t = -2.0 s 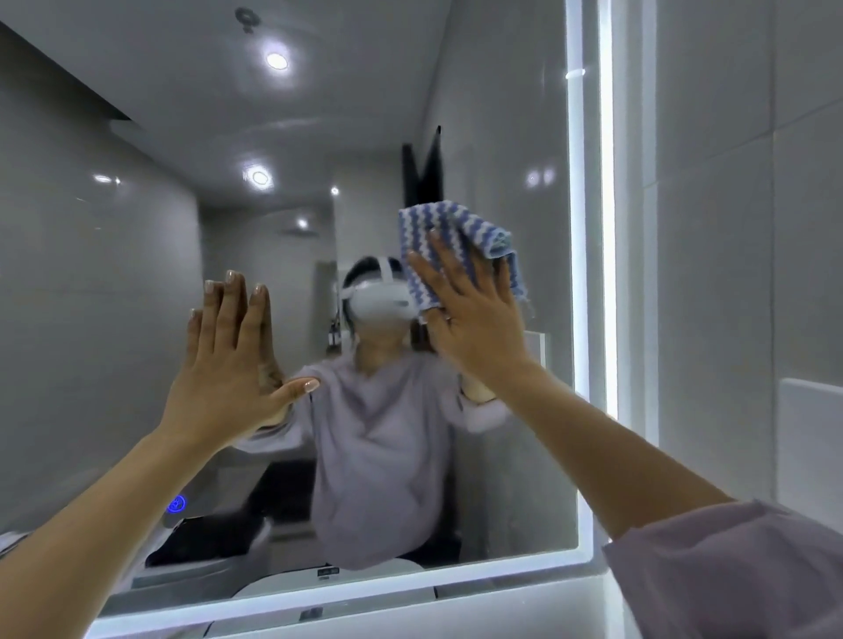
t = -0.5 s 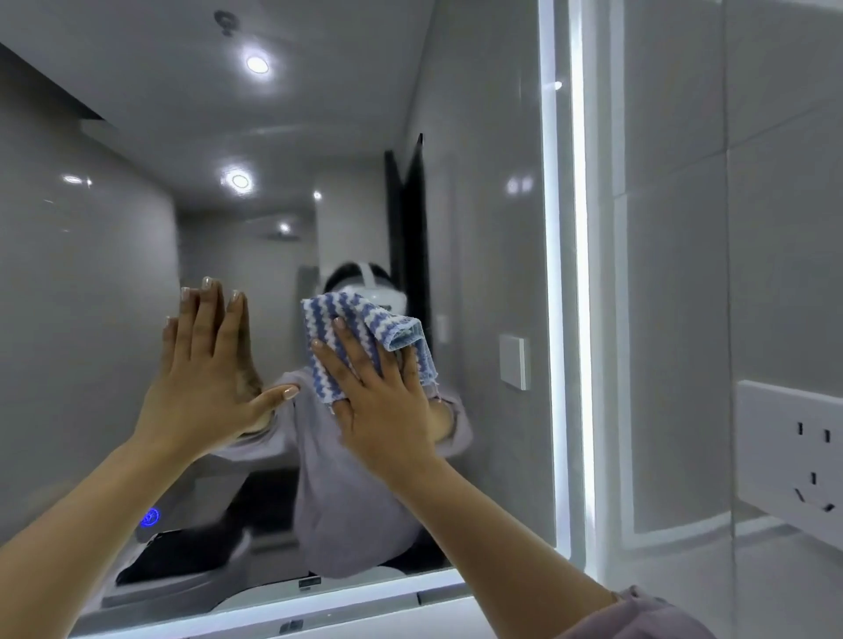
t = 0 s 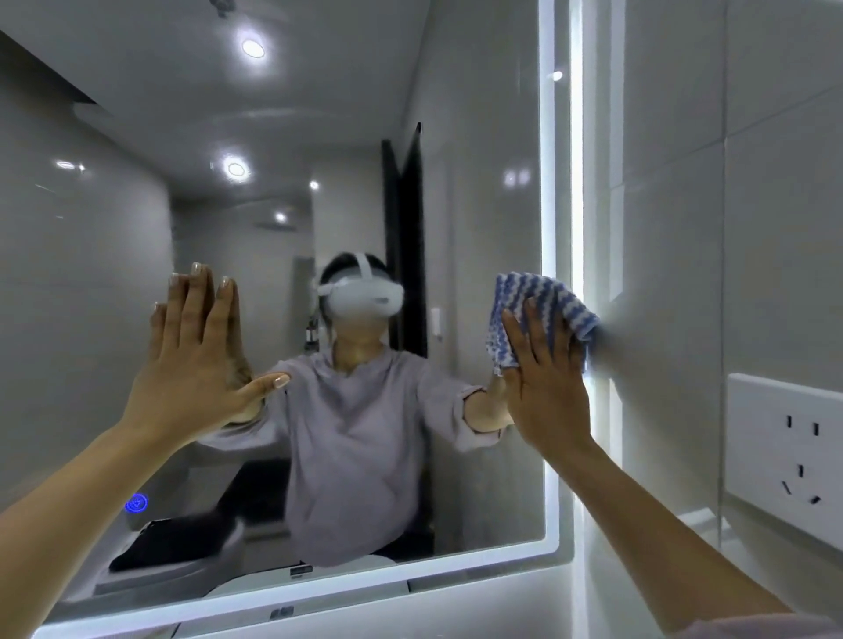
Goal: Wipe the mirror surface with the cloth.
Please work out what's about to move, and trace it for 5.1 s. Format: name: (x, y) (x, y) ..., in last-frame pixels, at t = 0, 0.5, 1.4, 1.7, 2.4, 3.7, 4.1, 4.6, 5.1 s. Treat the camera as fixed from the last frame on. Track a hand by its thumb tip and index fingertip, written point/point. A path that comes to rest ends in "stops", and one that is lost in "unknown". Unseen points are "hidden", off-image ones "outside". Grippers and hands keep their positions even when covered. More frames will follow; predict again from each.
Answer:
blue and white zigzag cloth: (541, 320) (502, 346) (434, 402) (526, 404) (387, 442) (547, 476) (511, 495) (354, 523) (365, 526)
right hand: (509, 354)/(513, 309) (458, 377)/(484, 326) (410, 447)/(397, 402) (498, 435)/(495, 394) (347, 485)/(346, 433) (517, 507)/(530, 463) (475, 519)/(494, 478) (309, 595)/(308, 522) (344, 587)/(327, 530)

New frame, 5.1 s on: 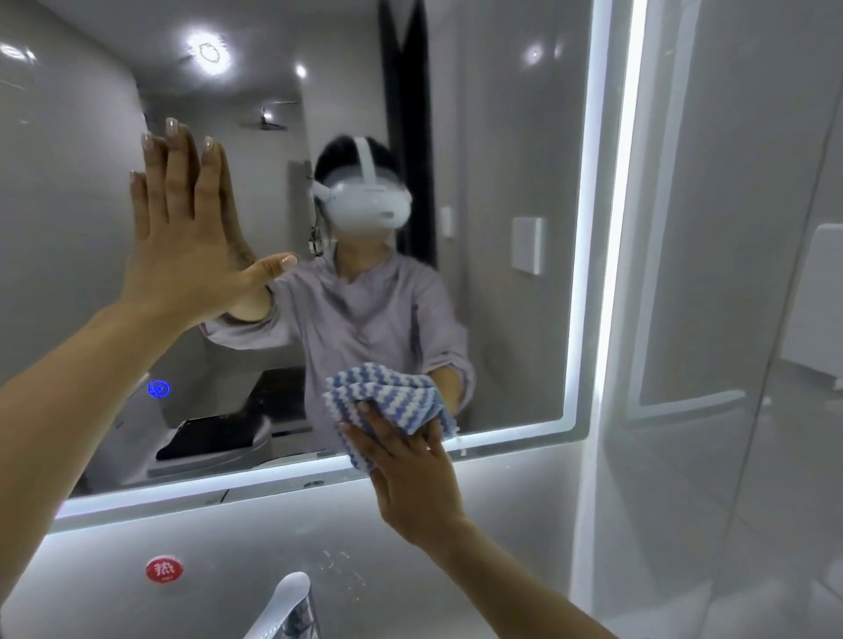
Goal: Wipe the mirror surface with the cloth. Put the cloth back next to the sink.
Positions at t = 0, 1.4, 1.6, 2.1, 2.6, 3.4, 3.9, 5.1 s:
blue and white zigzag cloth: (387, 408) (393, 405) (365, 414) (412, 347) (509, 303) (514, 399) outside outside
left hand: (293, 253)/(205, 135) (294, 256)/(205, 136) (295, 256)/(205, 136) (295, 256)/(207, 136) (302, 256)/(208, 135) (322, 302)/(260, 205) outside/(362, 502) outside
right hand: (371, 460)/(351, 412) (352, 464)/(354, 403) (327, 474)/(324, 414) (377, 390)/(377, 337) (468, 331)/(490, 282) (549, 361)/(512, 352) (529, 549)/(446, 559) outside

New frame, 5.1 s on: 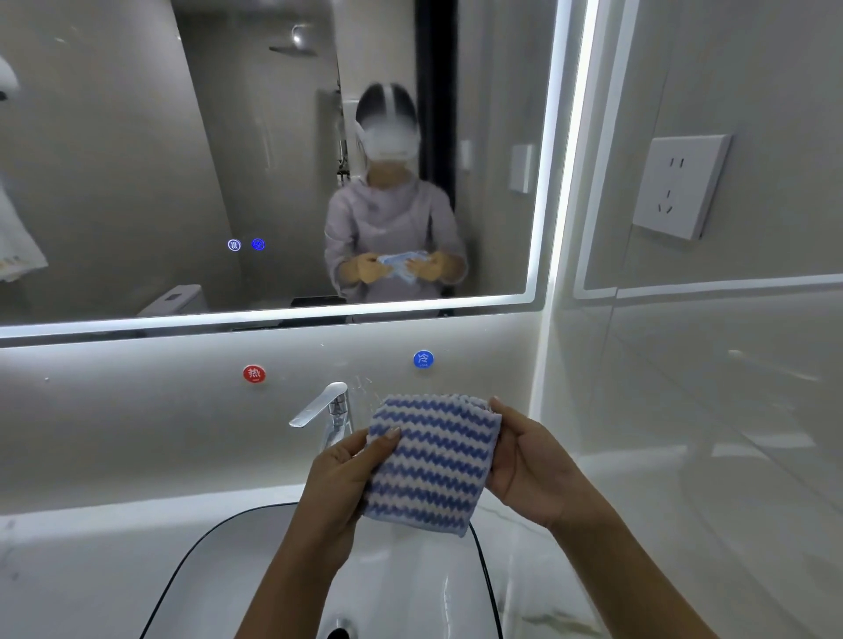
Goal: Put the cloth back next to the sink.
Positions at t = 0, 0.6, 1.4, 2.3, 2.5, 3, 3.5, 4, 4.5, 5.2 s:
blue and white zigzag cloth: (431, 461) (451, 446) (497, 489) (507, 493) (506, 493) (502, 503) (502, 514) (499, 513) (498, 513) (498, 507)
left hand: (398, 439)/(407, 433) (417, 428)/(418, 423) (470, 477)/(471, 478) (479, 484)/(471, 475) (483, 477)/(476, 471) (476, 495)/(472, 492) (477, 504)/(472, 504) (475, 507)/(468, 505) (500, 523)/(479, 506) (508, 514)/(480, 503)
right hand: (490, 398)/(449, 407) (483, 408)/(471, 411) (516, 467)/(510, 460) (520, 468)/(516, 472) (516, 470)/(513, 476) (512, 481)/(509, 485) (511, 496)/(506, 496) (517, 496)/(520, 480) (512, 517)/(515, 496) (515, 517)/(522, 498)

